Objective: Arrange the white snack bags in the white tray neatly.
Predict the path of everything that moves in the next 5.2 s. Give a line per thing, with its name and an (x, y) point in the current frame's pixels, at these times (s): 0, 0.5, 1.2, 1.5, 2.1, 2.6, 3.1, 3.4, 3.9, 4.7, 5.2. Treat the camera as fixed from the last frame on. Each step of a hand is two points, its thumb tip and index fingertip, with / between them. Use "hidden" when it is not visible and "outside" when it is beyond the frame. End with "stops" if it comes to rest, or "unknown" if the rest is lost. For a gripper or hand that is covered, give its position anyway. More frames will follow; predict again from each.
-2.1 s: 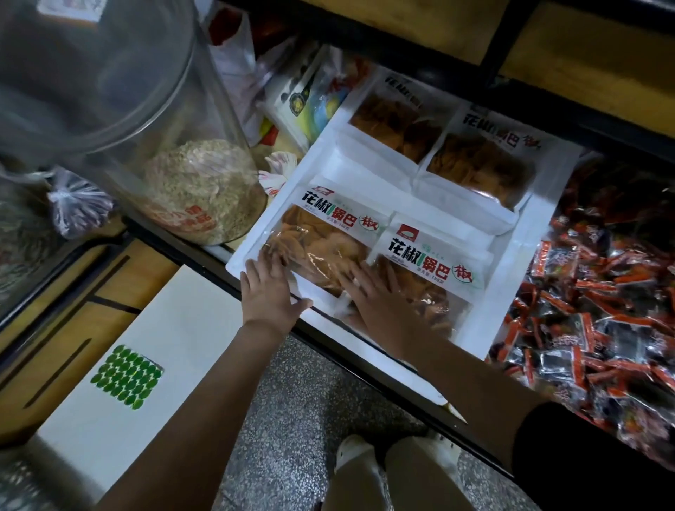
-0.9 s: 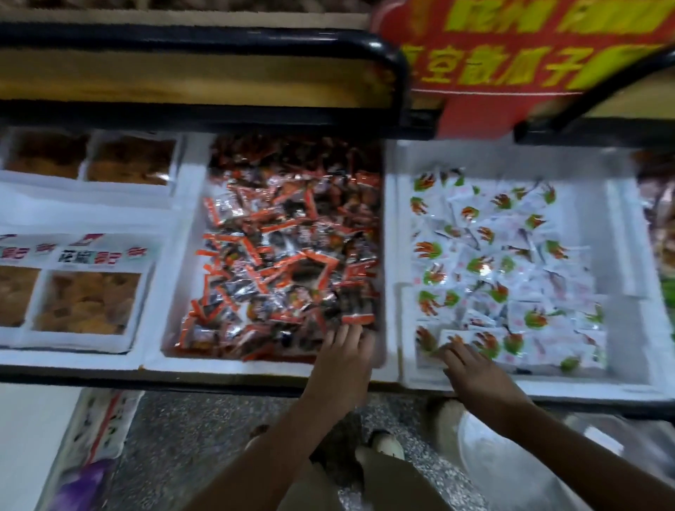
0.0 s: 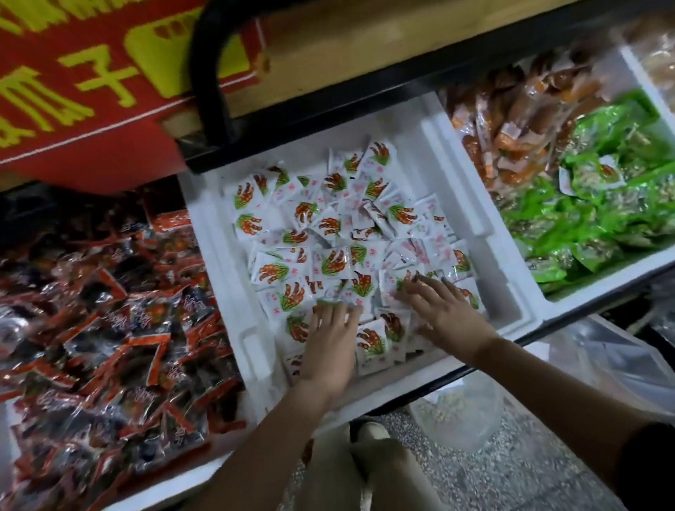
white snack bag: hidden hidden hidden (274, 275) (292, 293) (282, 264) (294, 294) (296, 296) (296, 296) (295, 289) (329, 297)
white snack bag: hidden hidden hidden hidden hidden hidden (405, 279) (405, 279) (405, 279) (405, 250) (378, 326)
pile of white snack bags: (348, 253) (349, 245) (335, 196) (343, 205) (340, 217) (329, 198) (343, 207) stops
left hand: (344, 332)/(361, 294) (352, 328)/(390, 279) (351, 236)/(346, 188) (342, 269)/(339, 231) (329, 348)/(309, 302) (288, 287)/(295, 245) (316, 320)/(309, 286) (298, 362)/(309, 335) (293, 374)/(305, 334) (304, 298)/(301, 275) (330, 298)/(319, 274)
right hand: (424, 344)/(396, 295) (431, 308)/(387, 267) (368, 224)/(351, 176) (382, 247)/(363, 208) (327, 303)/(302, 259) (333, 264)/(297, 230) (333, 311)/(327, 287) (338, 355)/(330, 335) (340, 346)/(333, 335) (402, 260)/(393, 239) (366, 315)/(372, 313)

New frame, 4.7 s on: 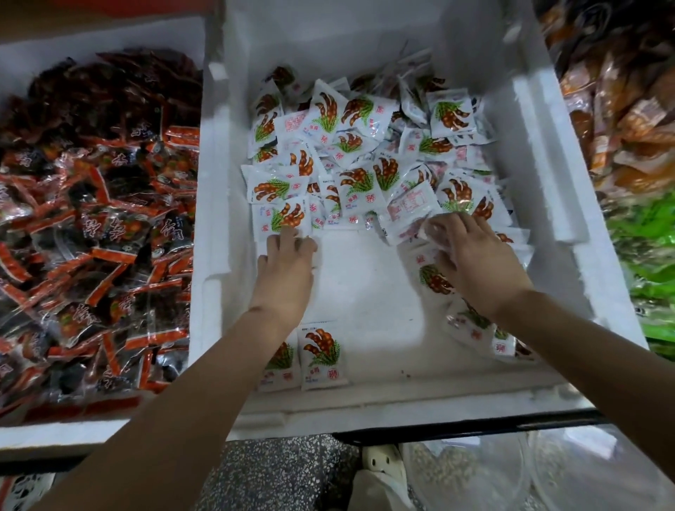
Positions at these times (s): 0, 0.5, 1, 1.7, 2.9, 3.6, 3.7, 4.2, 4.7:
white snack bag: (295, 251) (327, 264) (294, 283) (342, 301) (378, 305) (392, 307) (396, 310) (410, 313) (406, 296)
white snack bag: (448, 237) (382, 323) (367, 348) hidden (369, 355) stops
white snack bag: hidden (436, 268) (436, 268) (422, 269) (412, 350) stops
white snack bag: (505, 266) (505, 266) (505, 266) (505, 266) (475, 325) (472, 334) (469, 340) (455, 339) (455, 339)
white snack bag: hidden hidden hidden hidden (499, 265) (499, 265) (499, 265) (490, 277) (477, 280)
left hand: (304, 265)/(309, 238) (329, 268)/(324, 233) (309, 287)/(298, 263) (353, 303)/(334, 291) (387, 309)/(366, 302) (400, 309)/(391, 297) (403, 312)/(394, 302) (416, 312)/(408, 303) (403, 280)/(410, 283)
right hand: (441, 251)/(435, 222) (372, 305)/(379, 304) (362, 332)/(366, 320) (418, 270)/(427, 248) (466, 312)/(457, 288) (467, 315)/(464, 308) (461, 321)/(458, 317) (486, 296)/(480, 239) (469, 258)/(473, 249)

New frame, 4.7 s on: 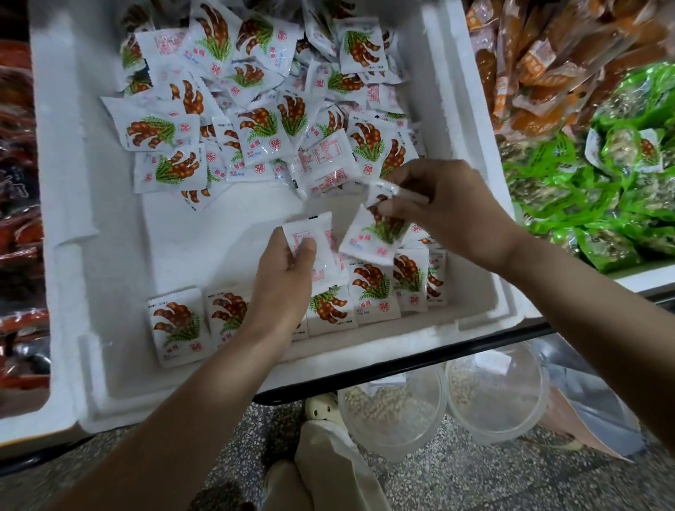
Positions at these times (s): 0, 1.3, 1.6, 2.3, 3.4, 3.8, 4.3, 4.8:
white snack bag: (313, 248) (287, 252) (285, 250) (111, 231) (42, 268) (85, 250) (93, 254) (216, 271)
white snack bag: (382, 224) (322, 259) (321, 259) (179, 233) (134, 264) (217, 229) (230, 250) hidden
white snack bag: hidden (395, 211) (394, 217) (252, 218) hidden hidden hidden (169, 257)
left hand: (312, 231)/(320, 234) (327, 263)/(317, 241) (325, 259)/(314, 236) (166, 234)/(131, 198) (107, 271)/(74, 232) (82, 229)/(81, 204) (88, 229)/(83, 212) (189, 240)/(196, 211)
right hand: (375, 202)/(380, 194) (409, 257)/(401, 236) (386, 242)/(377, 188) (240, 209)/(238, 189) (154, 207)/(141, 217) (221, 219)/(219, 218) (217, 234)/(221, 223) (226, 270)/(209, 230)

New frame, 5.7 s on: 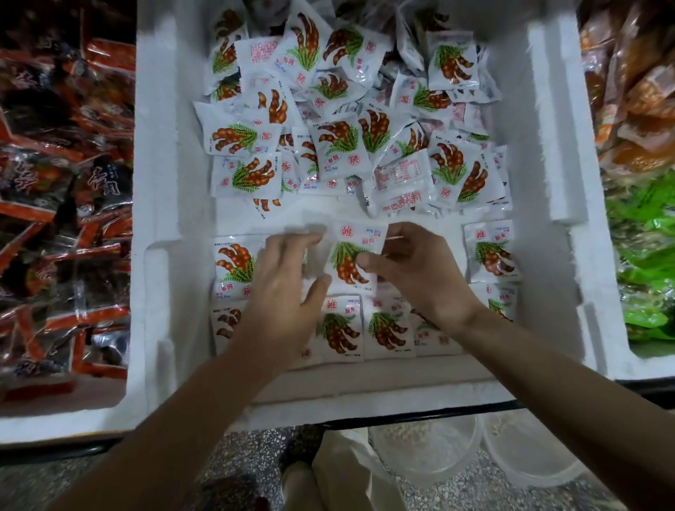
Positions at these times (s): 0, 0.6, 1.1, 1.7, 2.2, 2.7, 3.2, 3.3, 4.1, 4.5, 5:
white snack bag: (353, 258) (335, 251) stops
white snack bag: (402, 176) (402, 176) (402, 176) (405, 177) (395, 194) (376, 245) (375, 252) (377, 249) (382, 251) stops
white snack bag: (341, 145) (341, 145) (341, 145) (341, 145) (343, 147) (305, 164) (296, 201) (308, 211) (436, 242) (423, 247) (428, 250)
left hand: (324, 270)/(323, 232) (295, 293)/(295, 239) (297, 282)/(297, 227) (317, 215)/(321, 176) (340, 164)/(350, 121) (308, 165)/(307, 137) (301, 201)/(302, 174) (315, 212)/(316, 188) (391, 267)/(397, 219) (368, 296)/(376, 252) (410, 281)/(417, 248)
right hand: (354, 254)/(367, 241) (334, 246)/(350, 222) (329, 262)/(327, 220) (402, 205)/(420, 149) (396, 205)/(401, 177) (367, 295)/(363, 268) (370, 274)/(368, 226) (370, 265)/(369, 221) (426, 241)/(448, 248) (420, 249)/(439, 227) (429, 190)/(456, 125)

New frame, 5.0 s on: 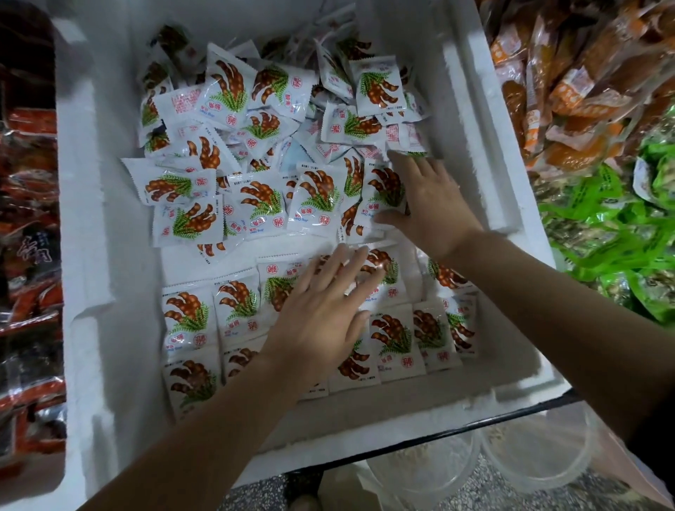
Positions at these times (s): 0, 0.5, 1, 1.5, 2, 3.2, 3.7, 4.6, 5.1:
white snack bag: (386, 190) (422, 200) (420, 261) stops
white snack bag: hidden hidden (413, 198) (407, 199) (406, 192) (190, 394) stops
white snack bag: (316, 197) (316, 197) (316, 197) (316, 197) (321, 191) (24, 362) (13, 429) (234, 390) (232, 388)
left hand: (363, 307)/(370, 272) (345, 323)/(373, 278) (344, 323)/(373, 277) (347, 274)/(358, 233) (338, 197)/(302, 160) (59, 330)/(61, 303) (54, 378)/(81, 350) (201, 365)/(219, 320) (217, 353)/(224, 318)
right hand: (372, 213)/(389, 147) (422, 189)/(425, 173) (416, 247)/(407, 229) (418, 210)/(421, 165) (391, 205)/(406, 160) (188, 386)/(174, 349) (183, 367)/(181, 350) (245, 355)/(246, 343) (247, 352)/(234, 324)

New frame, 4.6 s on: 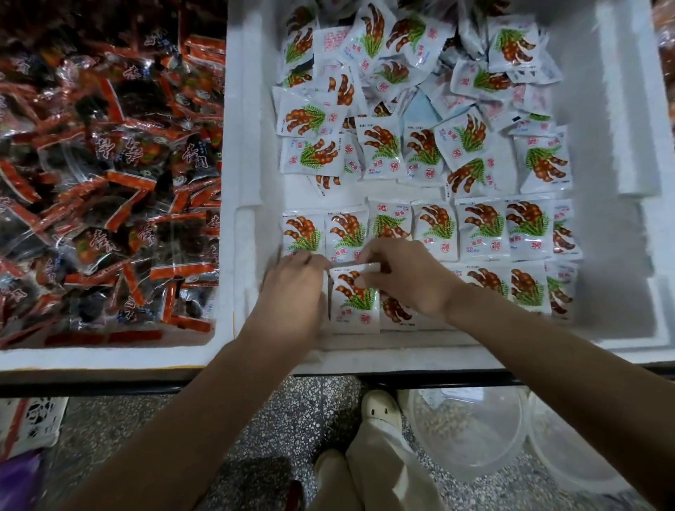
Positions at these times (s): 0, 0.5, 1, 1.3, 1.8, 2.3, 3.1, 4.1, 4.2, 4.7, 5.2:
white snack bag: (354, 296) (358, 292) (370, 274) stops
white snack bag: (464, 137) (464, 137) (460, 138) (466, 139) (492, 144) (404, 299) (397, 311) stops
white snack bag: (381, 146) (381, 146) (387, 147) (383, 153) (383, 150) (359, 193) (432, 260) (453, 298) stops
left hand: (316, 278)/(332, 244) (334, 268)/(338, 242) (389, 145)/(384, 107) (391, 167)/(378, 109) (392, 159)/(385, 120) (371, 206)/(366, 165) (436, 270)/(437, 225) (412, 299)/(427, 253) (415, 294)/(431, 248) (414, 247)/(425, 209) (344, 172)/(329, 128)
right hand: (353, 277)/(355, 267) (357, 274)/(346, 249) (449, 144)/(480, 96) (446, 153)/(453, 101) (483, 118)/(492, 112) (403, 271)/(405, 266) (435, 265)/(440, 251) (457, 270)/(444, 269) (450, 274)/(450, 272) (447, 247)/(443, 218) (410, 160)/(436, 117)

